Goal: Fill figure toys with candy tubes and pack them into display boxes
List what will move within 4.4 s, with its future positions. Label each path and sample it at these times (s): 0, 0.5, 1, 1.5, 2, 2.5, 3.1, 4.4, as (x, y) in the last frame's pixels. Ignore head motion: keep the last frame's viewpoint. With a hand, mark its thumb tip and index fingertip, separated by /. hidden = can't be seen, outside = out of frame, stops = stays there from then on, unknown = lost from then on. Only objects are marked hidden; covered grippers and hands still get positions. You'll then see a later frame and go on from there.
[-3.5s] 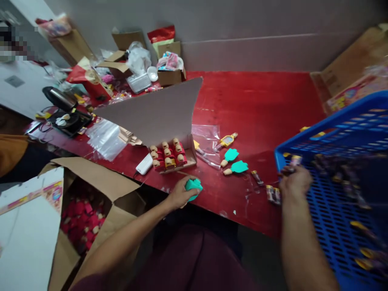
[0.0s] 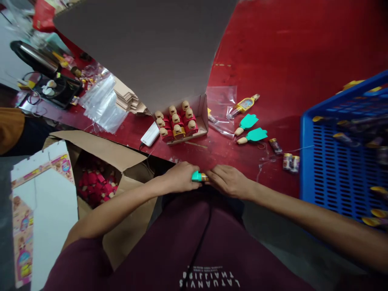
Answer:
teal figure toy: (196, 176) (197, 170) (197, 172) (200, 147) (197, 152) stops
teal figure toy: (256, 135) (256, 135) (256, 135) (256, 135) (259, 131) (226, 166) (201, 189) (199, 186)
candy tube with yellow cap: (206, 177) (206, 169) (208, 174) (214, 149) stops
candy tube with yellow cap: (346, 140) (346, 140) (346, 140) (352, 132) (314, 149) (263, 167) (213, 188) (208, 185)
left hand: (198, 184)/(195, 178) (198, 173)/(198, 170) (199, 175)/(200, 173) (209, 154)/(208, 143) (265, 134)/(267, 123) (242, 177)/(244, 160) (202, 197)/(206, 185) (196, 192)/(204, 175)
right hand: (207, 182)/(203, 176) (204, 169)/(207, 174) (205, 174)/(207, 178) (347, 134)/(344, 129) (310, 145)/(309, 140) (259, 172)/(256, 162) (216, 192)/(207, 185) (205, 187)/(204, 190)

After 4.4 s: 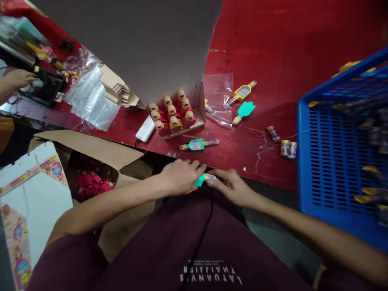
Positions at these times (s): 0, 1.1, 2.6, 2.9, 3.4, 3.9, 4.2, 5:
teal figure toy: (199, 179) (198, 182) (196, 178) (196, 180) (201, 181) (200, 188) (199, 181) (190, 183)
candy tube with yellow cap: (210, 178) (212, 182) (212, 177) (210, 178) (214, 180) (213, 187) (212, 186) (209, 186)
left hand: (197, 186)/(204, 168) (200, 190)/(204, 178) (197, 185)/(201, 175) (199, 187)/(202, 176) (200, 184)/(205, 167) (199, 192)/(200, 182) (205, 194)/(197, 191) (210, 196)/(198, 191)
right hand: (208, 180)/(205, 183) (214, 186)/(207, 177) (212, 184)/(205, 176) (213, 186)/(209, 173) (210, 181)/(211, 187) (210, 191)/(211, 191) (210, 192)/(209, 182) (210, 192)/(208, 186)

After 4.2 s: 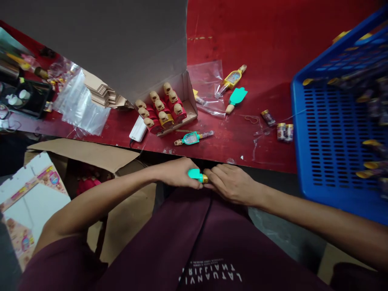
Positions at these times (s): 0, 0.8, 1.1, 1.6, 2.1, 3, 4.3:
teal figure toy: (195, 175) (185, 178) (196, 174) (200, 190) (192, 187) (195, 189) (191, 182)
candy tube with yellow cap: (206, 179) (203, 178) (210, 176) (213, 191) (210, 186) hidden (212, 182)
left hand: (200, 188)/(192, 185) (204, 189)/(194, 184) (201, 187)/(194, 177) (200, 199)/(192, 188) (208, 192)/(192, 189) (209, 194)/(192, 191) (208, 184)/(192, 190)
right hand: (205, 185)/(204, 174) (205, 184)/(204, 179) (207, 182)/(214, 187) (206, 198)/(212, 200) (205, 192)/(212, 195) (207, 194)/(215, 199) (214, 189)/(209, 183)

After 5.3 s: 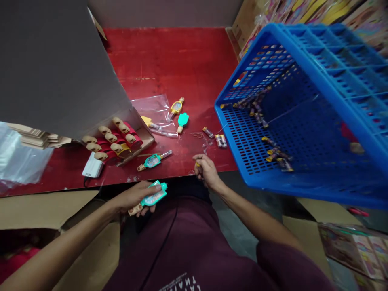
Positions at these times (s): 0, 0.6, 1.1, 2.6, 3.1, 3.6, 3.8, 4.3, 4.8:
teal figure toy: (153, 195) (158, 176) (157, 168) (122, 194) (109, 204) (126, 211) (134, 206) (144, 202) (142, 197)
candy tube with yellow cap: (198, 167) (216, 130) stops
candy tube with yellow cap: (226, 106) (226, 105) (214, 106) (145, 170) (146, 183) (138, 203) (143, 200) (151, 195) (151, 191)
left hand: (164, 187)/(157, 201) (168, 170)/(164, 175) (165, 166)/(162, 162) (142, 194)/(140, 192) (130, 203)/(124, 205) (145, 211)/(133, 214) (150, 209)/(139, 210) (152, 207)/(146, 200) (149, 201)/(144, 195)
right hand: (198, 159)/(195, 161) (221, 112)/(222, 112) (212, 110)/(212, 108) (143, 180)/(149, 172) (152, 186)/(147, 178) (154, 197)/(139, 198) (156, 198)/(142, 196) (152, 195)/(161, 197) (156, 192)/(156, 189)

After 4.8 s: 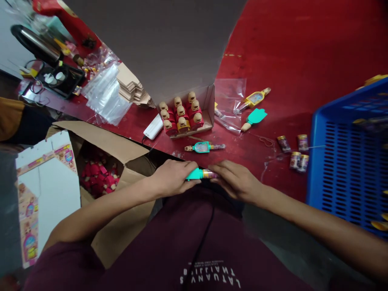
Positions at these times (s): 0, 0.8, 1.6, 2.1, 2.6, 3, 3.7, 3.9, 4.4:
teal figure toy: (201, 147) (201, 147) (201, 147) (201, 147) (201, 147) (201, 147) (197, 147) (204, 142) (215, 113)
teal figure toy: (194, 174) (196, 175) (197, 152) (236, 101) (204, 102) (201, 102) (205, 99) stops
left hand: (196, 180)/(192, 172) (200, 186)/(196, 176) (199, 160)/(195, 150) (203, 122)/(201, 102) (198, 115)/(198, 97) (198, 115)/(198, 97) (199, 117)/(197, 97) (198, 111)/(198, 93) (198, 109)/(206, 97)
right hand: (212, 178)/(208, 173) (209, 182)/(209, 179) (206, 166)/(202, 168) (227, 112)/(234, 103) (210, 106)/(207, 100) (207, 108)/(203, 95) (199, 153)/(192, 144) (206, 147)/(200, 133) (210, 111)/(219, 110)

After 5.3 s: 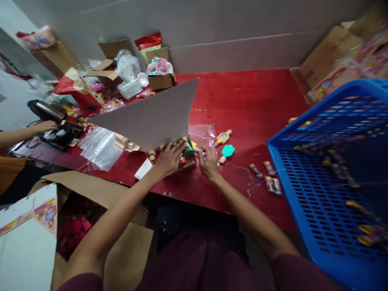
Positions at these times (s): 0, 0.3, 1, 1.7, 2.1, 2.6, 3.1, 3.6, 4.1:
teal figure toy: (227, 151) (235, 147) (217, 178) (180, 197) (173, 215) (181, 217) (181, 210) (180, 188) (190, 194)
candy tube with yellow cap: (303, 149) (303, 149) (309, 148) (204, 186) (187, 210) (194, 214) (195, 207) (200, 193) hidden
left hand: (180, 154)/(186, 144) (216, 165)/(215, 155) (224, 184)/(219, 175) (189, 207)/(192, 186) (178, 229)/(185, 209) (186, 227)/(192, 210) (185, 219)/(188, 203) (180, 201)/(169, 177) (188, 205)/(182, 179)
right hand: (200, 150)/(201, 147) (229, 148)/(237, 146) (305, 150)/(307, 147) (204, 191)/(198, 182) (193, 212)/(182, 211) (200, 217)/(192, 213) (198, 215)/(193, 204) (198, 196)/(195, 192) (193, 199)/(191, 187)

